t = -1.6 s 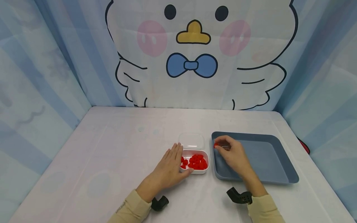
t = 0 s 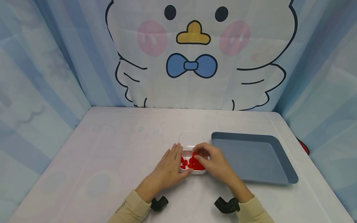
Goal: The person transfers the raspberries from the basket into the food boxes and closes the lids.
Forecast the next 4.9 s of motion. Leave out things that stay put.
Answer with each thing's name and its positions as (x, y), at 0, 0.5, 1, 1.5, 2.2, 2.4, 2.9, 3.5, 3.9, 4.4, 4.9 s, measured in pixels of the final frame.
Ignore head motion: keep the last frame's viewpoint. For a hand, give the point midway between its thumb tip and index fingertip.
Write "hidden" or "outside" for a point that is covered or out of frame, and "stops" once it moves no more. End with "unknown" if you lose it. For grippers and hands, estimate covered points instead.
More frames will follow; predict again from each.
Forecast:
red raspberry: (195, 154) (188, 159) (188, 159) hidden hidden hidden hidden hidden hidden hidden hidden
clear plastic food box lid: (191, 141) (191, 141) (191, 141) (191, 141) (191, 141) (191, 141) (191, 141) (191, 141) (191, 140) (191, 137) (192, 133)
right hand: (195, 153) (192, 155) (197, 151) (205, 143) (203, 134) (202, 133) (199, 135) (198, 137) (199, 135) (203, 131) (206, 130)

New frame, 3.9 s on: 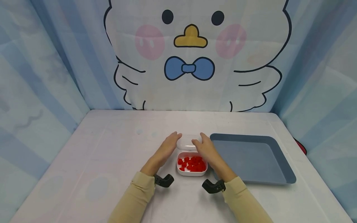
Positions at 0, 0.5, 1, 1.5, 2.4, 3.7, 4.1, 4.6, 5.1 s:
clear plastic food box lid: (190, 142) (189, 139) (191, 135) (192, 136) (194, 141) (192, 161) stops
left hand: (180, 133) (179, 132) (180, 131) (181, 131) (183, 140) (185, 161) (191, 162) (191, 161) (189, 163)
right hand: (197, 136) (201, 132) (205, 131) (206, 132) (208, 140) (207, 163) (199, 161) (192, 163) (196, 165)

